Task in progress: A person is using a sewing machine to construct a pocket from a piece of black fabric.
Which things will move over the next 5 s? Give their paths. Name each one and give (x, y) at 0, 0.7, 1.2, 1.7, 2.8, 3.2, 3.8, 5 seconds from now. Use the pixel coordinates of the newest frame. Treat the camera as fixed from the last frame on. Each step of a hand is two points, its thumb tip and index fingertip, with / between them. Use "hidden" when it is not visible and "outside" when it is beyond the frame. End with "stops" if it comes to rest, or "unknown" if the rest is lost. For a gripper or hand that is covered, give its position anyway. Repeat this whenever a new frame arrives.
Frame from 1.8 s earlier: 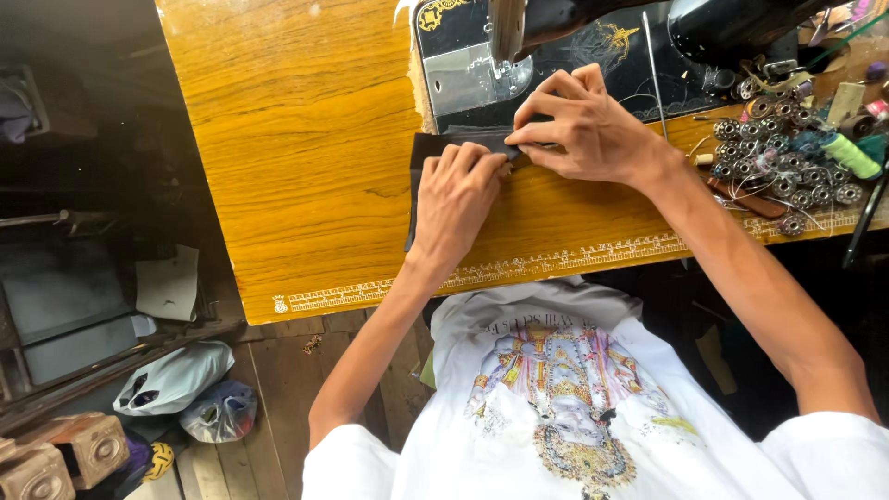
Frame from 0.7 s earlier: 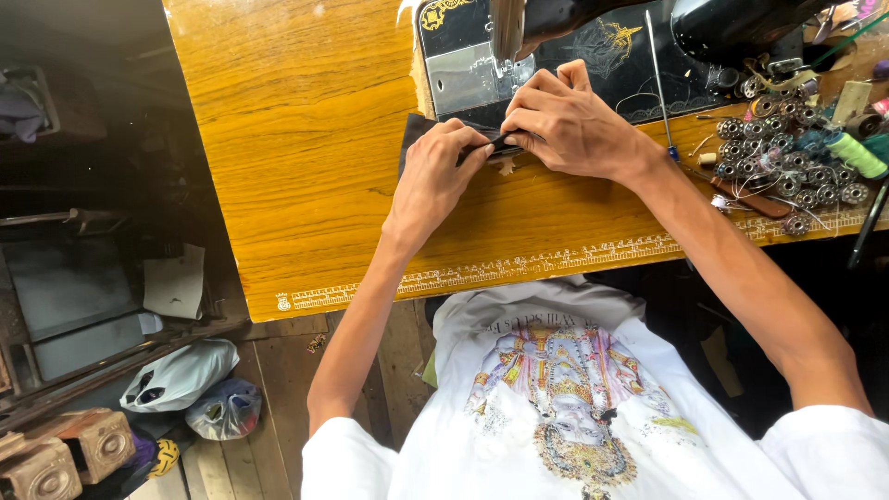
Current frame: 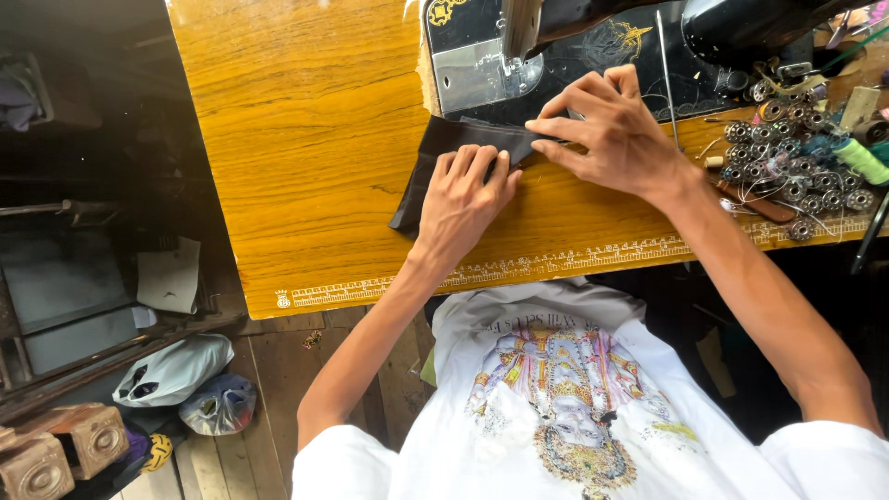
black fabric pocket piece: (439, 144) (430, 149) (426, 142) (422, 143) (445, 127) (435, 118) (429, 102) (435, 99)
left hand: (517, 168)/(502, 157) (505, 158)/(506, 148) (509, 152)/(495, 143) (500, 150)/(500, 134) (493, 168)/(502, 153) (491, 141)/(502, 125) (533, 138)/(500, 90) (546, 155)/(509, 95)
right hand: (532, 146)/(527, 127) (532, 153)/(540, 147) (527, 153)/(538, 141) (528, 154)/(542, 142) (530, 159)/(524, 152) (526, 127)/(520, 114) (532, 79)/(525, 77) unknown

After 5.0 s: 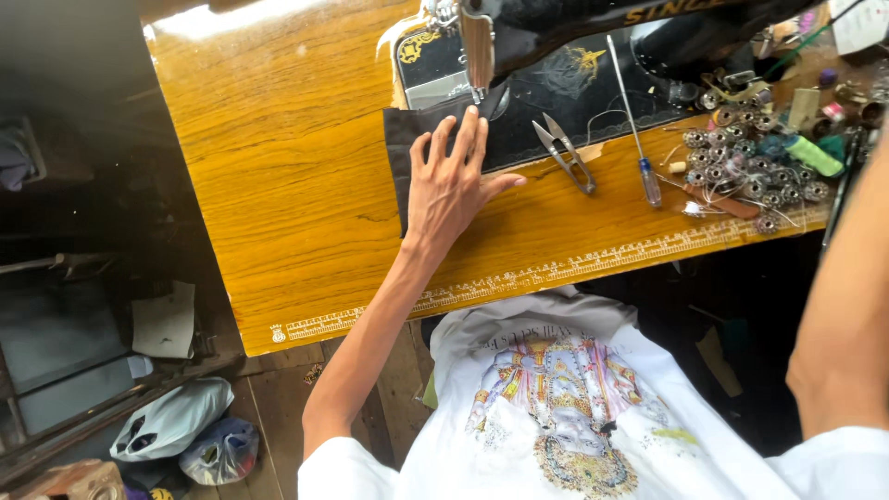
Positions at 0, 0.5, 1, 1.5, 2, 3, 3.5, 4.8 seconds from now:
black fabric pocket piece: (414, 132) (414, 132) (413, 131) (411, 131) (412, 127) (411, 128) (406, 122) (406, 112)
left hand: (523, 175)/(482, 123) (529, 183)/(487, 124) (529, 182)/(485, 122) (532, 178)/(483, 117) (532, 174)/(481, 114) (533, 178)/(483, 115) (528, 170)/(474, 115) (478, 128)/(471, 97)

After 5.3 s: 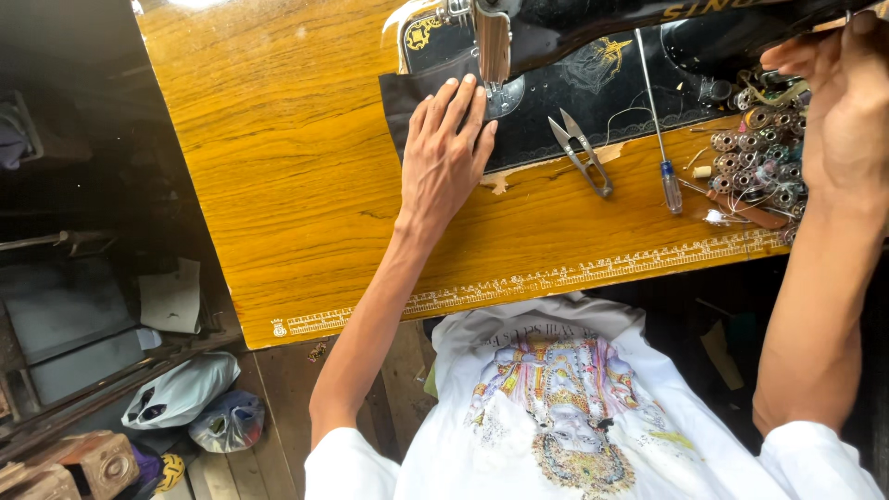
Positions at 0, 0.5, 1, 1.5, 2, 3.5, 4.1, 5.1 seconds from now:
black fabric pocket piece: (407, 103) (405, 104) (404, 101) (401, 98) (395, 102) (456, 167) (448, 224) (467, 249)
metal thread snips: (582, 153) (582, 153) (582, 153) (582, 153) (582, 153) (492, 126) (495, 189) (488, 189)
left hand: (492, 125)/(480, 89) (500, 131)/(479, 96) (509, 130)/(480, 89) (511, 126)/(476, 80) (513, 128)/(473, 72) (447, 88)/(436, 93) (441, 176)/(430, 163) (476, 192)/(470, 189)
right hand: (854, 21)/(814, 70) (874, 19)/(819, 28) (669, 93)/(657, 106) (550, 53)/(546, 81) (552, 55)/(551, 88) (487, 108)/(491, 138) (487, 200)/(497, 214) (497, 188)/(508, 224)

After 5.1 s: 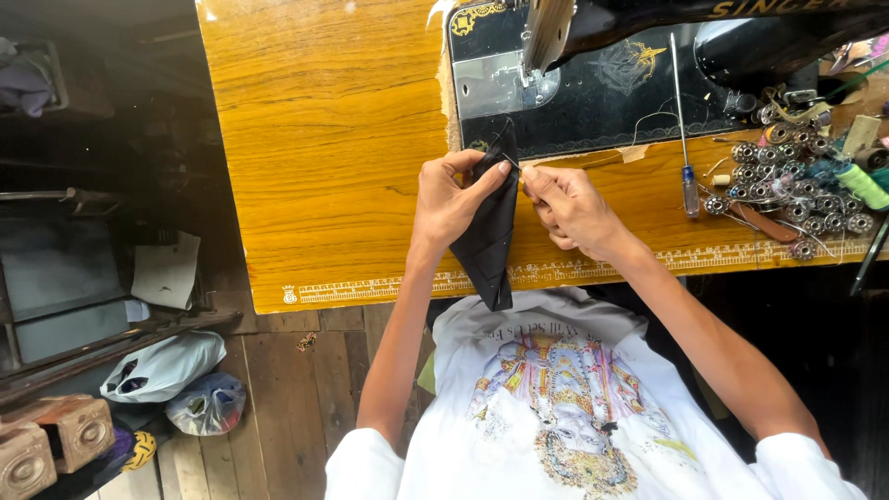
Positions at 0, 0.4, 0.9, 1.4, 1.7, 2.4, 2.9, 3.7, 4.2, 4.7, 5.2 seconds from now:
black fabric pocket piece: (490, 225) (490, 224) (490, 229) (486, 240) (486, 240) (487, 235) (488, 239) (494, 230) (507, 200) (515, 189) (489, 205)
metal thread snips: (518, 167) (516, 169) (519, 173) (519, 172) (515, 174) (516, 175) (516, 176) (537, 194) (580, 155) (565, 208) (560, 217)
left hand: (506, 169)/(499, 167) (504, 170)/(497, 168) (512, 179)/(506, 174) (519, 187)/(513, 183) (516, 186)/(512, 183) (513, 180)/(512, 182) (519, 186)/(516, 183) (503, 176)/(493, 136) (479, 193)/(474, 161) (481, 197)/(472, 176) (470, 192)/(452, 145)
right hand: (529, 165)/(535, 202) (525, 164)/(538, 205) (523, 169)/(538, 209) (525, 170)/(535, 209) (522, 173)/(530, 211) (527, 174)/(534, 212) (525, 173)/(536, 214) (508, 188)/(518, 193) (541, 165)/(544, 164) (512, 209)/(532, 182) (522, 206)/(519, 200)

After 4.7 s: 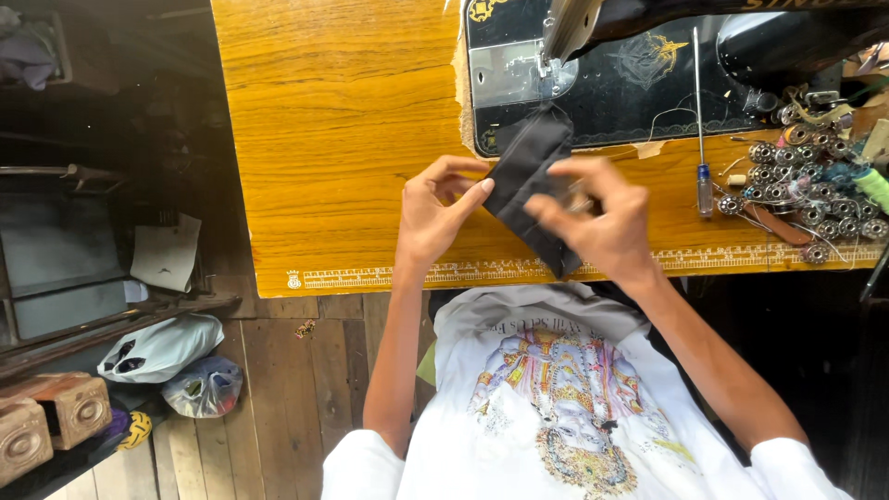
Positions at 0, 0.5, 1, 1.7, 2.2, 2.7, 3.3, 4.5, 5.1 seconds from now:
black fabric pocket piece: (531, 181) (504, 196) (522, 195) (489, 154) (505, 149) (507, 156) (506, 161) (525, 166) (521, 169)
metal thread snips: (581, 201) (575, 211) (595, 153) (585, 187) (544, 235) (563, 233) (574, 227) (592, 222) (580, 247)
left hand: (496, 187)/(488, 166) (486, 181)/(470, 132) (493, 180)/(486, 179) (447, 158)/(453, 155) (457, 164)/(468, 150) (493, 177)/(491, 159) (481, 165)/(502, 158) (544, 200)/(529, 159) (537, 200)/(520, 159)
right hand: (527, 200)/(549, 174) (537, 198)/(534, 192) (559, 163)/(553, 162) (544, 175)/(548, 160) (540, 206)/(531, 191) (560, 194)/(549, 186) (556, 203)/(553, 185) (559, 197)/(558, 197) (550, 218)/(553, 205)

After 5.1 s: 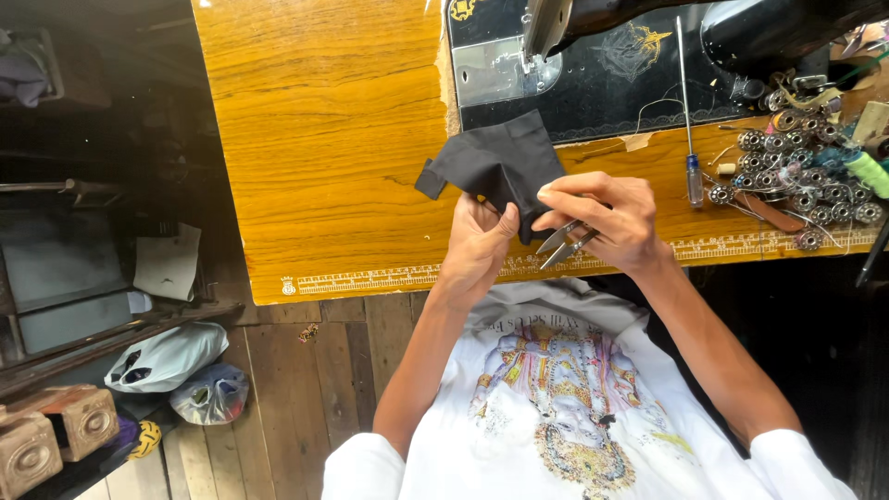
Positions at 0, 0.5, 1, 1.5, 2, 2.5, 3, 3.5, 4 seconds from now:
black fabric pocket piece: (504, 167) (510, 164) (509, 165) (519, 156) (506, 158) (505, 147) (508, 152) (506, 157) (512, 185)
metal thread snips: (565, 243) (553, 253) (553, 257) (546, 247) (633, 175) (608, 188) (594, 202) (586, 190) (588, 181)
left hand: (522, 197)/(504, 156) (522, 205)/(490, 159) (509, 205)/(482, 158) (541, 230)/(414, 162) (471, 204)/(497, 187) (537, 207)/(533, 197) (529, 194)/(533, 178) (530, 194)/(530, 177) (547, 215)/(521, 171)
right hand: (534, 215)/(536, 201) (538, 214)/(531, 220) (539, 221)/(533, 221) (556, 211)/(537, 210) (602, 154)/(601, 151) (581, 169)/(578, 161) (548, 193)/(545, 178) (537, 195)/(544, 180) (542, 180)/(545, 184)

